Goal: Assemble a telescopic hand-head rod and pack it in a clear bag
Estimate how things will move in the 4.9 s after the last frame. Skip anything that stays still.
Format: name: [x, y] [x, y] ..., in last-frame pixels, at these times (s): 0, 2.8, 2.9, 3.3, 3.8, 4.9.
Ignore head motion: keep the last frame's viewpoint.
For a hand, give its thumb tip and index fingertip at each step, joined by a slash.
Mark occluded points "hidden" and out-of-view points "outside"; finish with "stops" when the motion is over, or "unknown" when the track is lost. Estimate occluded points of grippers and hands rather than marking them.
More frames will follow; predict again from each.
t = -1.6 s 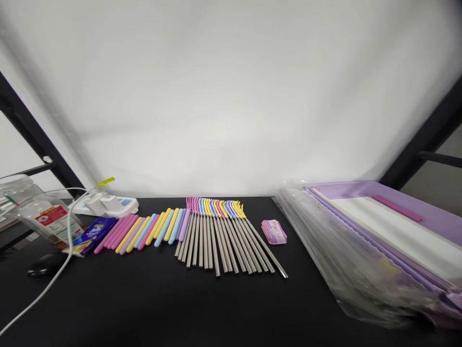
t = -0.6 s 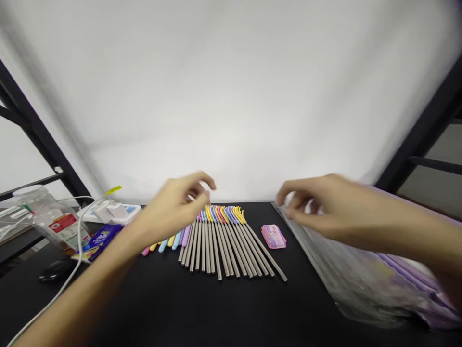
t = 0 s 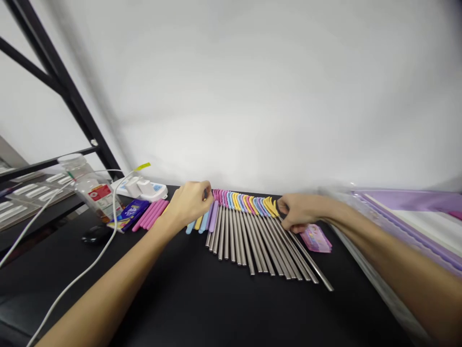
telescopic metal rod with yellow hand head: [300, 246] hidden hidden [284, 201] [224, 193] [222, 194]

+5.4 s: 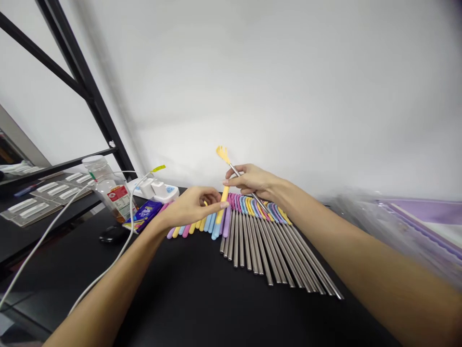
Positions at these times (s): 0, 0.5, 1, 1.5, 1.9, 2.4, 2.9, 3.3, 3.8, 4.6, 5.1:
telescopic metal rod with yellow hand head: [244, 183] [346, 186] [397, 212] [391, 216] [393, 218] [389, 226] [406, 243] [403, 238] [378, 212] [361, 233] [365, 242]
yellow handle sleeve: [222, 205] [277, 211] [283, 225] [279, 214] [276, 213] [278, 215] [286, 231] [284, 222] [273, 208] [277, 218] [288, 234]
left hand: [228, 207]/[222, 208] [288, 214]/[294, 208] [301, 229]/[300, 218] [295, 220]/[292, 209] [296, 219]/[297, 210] [313, 222]/[291, 233] [333, 246]/[311, 255] [327, 234]/[305, 241] [304, 218]/[291, 217] [297, 225]/[280, 222] [321, 239]/[294, 248]
right hand: [220, 188]/[228, 180] [341, 180]/[329, 185] [410, 204]/[393, 208] [397, 208]/[392, 213] [385, 195]/[383, 217] [377, 203]/[373, 237] [391, 215]/[374, 253] [387, 211]/[372, 245] [432, 204]/[420, 214] [375, 240]/[383, 252] [359, 242]/[364, 252]

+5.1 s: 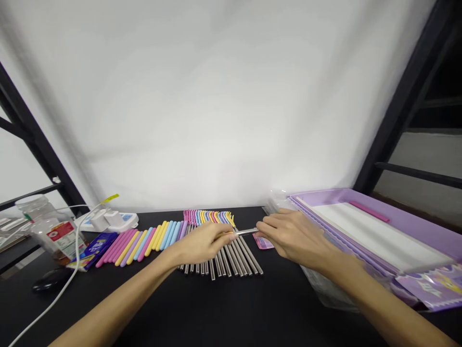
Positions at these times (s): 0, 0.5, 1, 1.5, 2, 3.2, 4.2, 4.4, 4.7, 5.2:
telescopic metal rod with yellow hand head: [266, 228] [266, 229] [258, 231] [256, 227] [255, 226] [234, 212] [224, 198] [221, 199] [218, 198] [218, 200]
yellow handle sleeve: [222, 235] [227, 228] [224, 237] [228, 227] [225, 228] [174, 216] [126, 207] [123, 205] [124, 203] [127, 200]
left hand: [236, 232]/[225, 245] [228, 231]/[227, 227] [239, 238]/[219, 249] [227, 228]/[224, 224] [234, 228]/[231, 240] [218, 219]/[216, 216] [217, 201]/[212, 201] [204, 202]/[201, 203] [197, 201]/[192, 204] [194, 201]/[189, 205]
right hand: [261, 229]/[267, 236] [259, 232]/[270, 242] [256, 233]/[260, 236] [254, 233]/[265, 238] [263, 233]/[259, 234] [244, 213]/[259, 221] [248, 201]/[271, 203] [255, 204]/[276, 200] [260, 202]/[282, 199] [265, 214]/[283, 202]

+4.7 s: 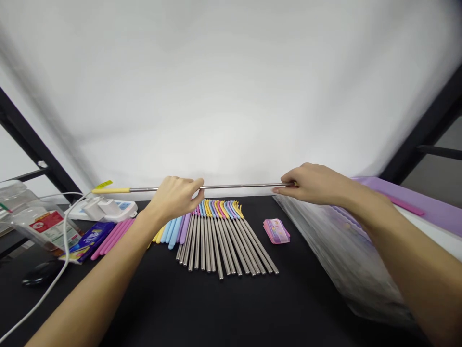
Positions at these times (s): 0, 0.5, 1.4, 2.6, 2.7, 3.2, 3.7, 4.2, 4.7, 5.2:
telescopic metal rod with yellow hand head: [225, 186] [225, 189] [212, 191] [256, 186] [257, 188] [255, 198] [253, 196] [251, 193] [245, 186] [231, 184]
yellow handle sleeve: [111, 191] [115, 187] [98, 192] [202, 189] [208, 191] [216, 194] [225, 198] [222, 198] [206, 186] [160, 184]
left hand: [200, 190]/[194, 192] [197, 189]/[191, 194] [221, 191]/[218, 196] [207, 190]/[201, 194] [210, 194]/[206, 199] [239, 202]/[236, 198] [232, 201]/[226, 199] [236, 198]/[227, 209] [220, 191]/[215, 192] [209, 187]/[204, 186]
right hand: [275, 191]/[302, 189] [281, 205]/[304, 192] [268, 201]/[295, 194] [278, 190]/[298, 196] [275, 192]/[293, 200] [258, 205]/[272, 208] [256, 199]/[270, 204] [256, 193]/[265, 199] [250, 194]/[267, 198] [260, 185]/[284, 195]

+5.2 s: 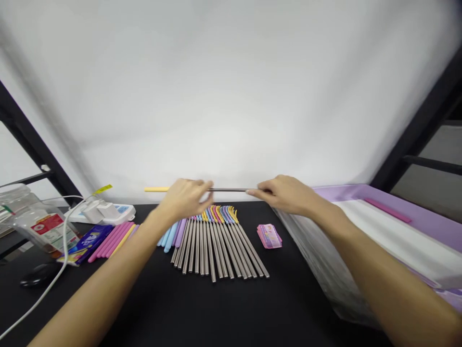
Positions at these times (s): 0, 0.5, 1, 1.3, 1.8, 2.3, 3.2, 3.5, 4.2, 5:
telescopic metal rod with yellow hand head: [225, 190] [213, 188] [203, 190] [209, 190] [208, 188] [216, 186] [242, 182] [240, 189] [256, 200] [270, 211]
yellow handle sleeve: [157, 189] [95, 188] [80, 196] [74, 193] [74, 197] [87, 194] [152, 186] [176, 193] [229, 201] hidden
left hand: [204, 192]/[200, 192] [203, 188]/[199, 190] [218, 190]/[213, 192] [215, 188]/[212, 191] [220, 189]/[215, 189] [214, 187]/[208, 188] [204, 185]/[199, 186] [220, 191]/[218, 191] [240, 205]/[235, 204] [256, 216]/[259, 211]
right hand: [252, 191]/[275, 202] [263, 193]/[293, 196] [271, 193]/[294, 195] [283, 193]/[309, 193] [278, 190]/[311, 194] [278, 189]/[308, 196] [282, 187]/[308, 193] [264, 191]/[284, 197] [256, 202]/[270, 209] [314, 214]/[320, 212]

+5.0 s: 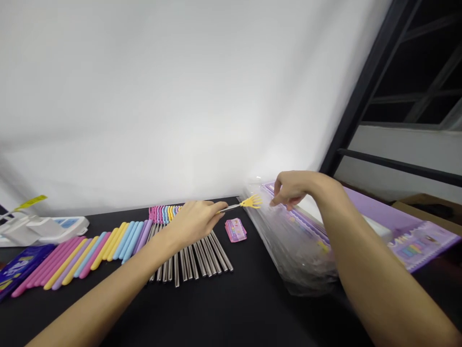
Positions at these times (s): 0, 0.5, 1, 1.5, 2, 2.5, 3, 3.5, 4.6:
telescopic metal rod with yellow hand head: [235, 206] [228, 204] [198, 195] [194, 199] [191, 200] [197, 212] [198, 218] [195, 198] [210, 186]
clear plastic bag: hidden [281, 231] [251, 220] [239, 211] [239, 205] [242, 198] [231, 188] [231, 177] [219, 181]
left hand: [221, 213]/[226, 208] [215, 211]/[220, 205] [185, 202]/[190, 201] [180, 204]/[185, 202] [175, 206]/[180, 204] [181, 218]/[186, 215] [187, 221]/[188, 220] [185, 209]/[188, 205] [198, 199]/[199, 200]
right hand: [273, 205]/[279, 202] [278, 197]/[271, 195] [235, 192]/[238, 188] [227, 188]/[233, 191] [227, 184]/[239, 159] [229, 175]/[235, 162] [227, 169]/[233, 161] [227, 165]/[238, 154] [213, 176]/[220, 163]

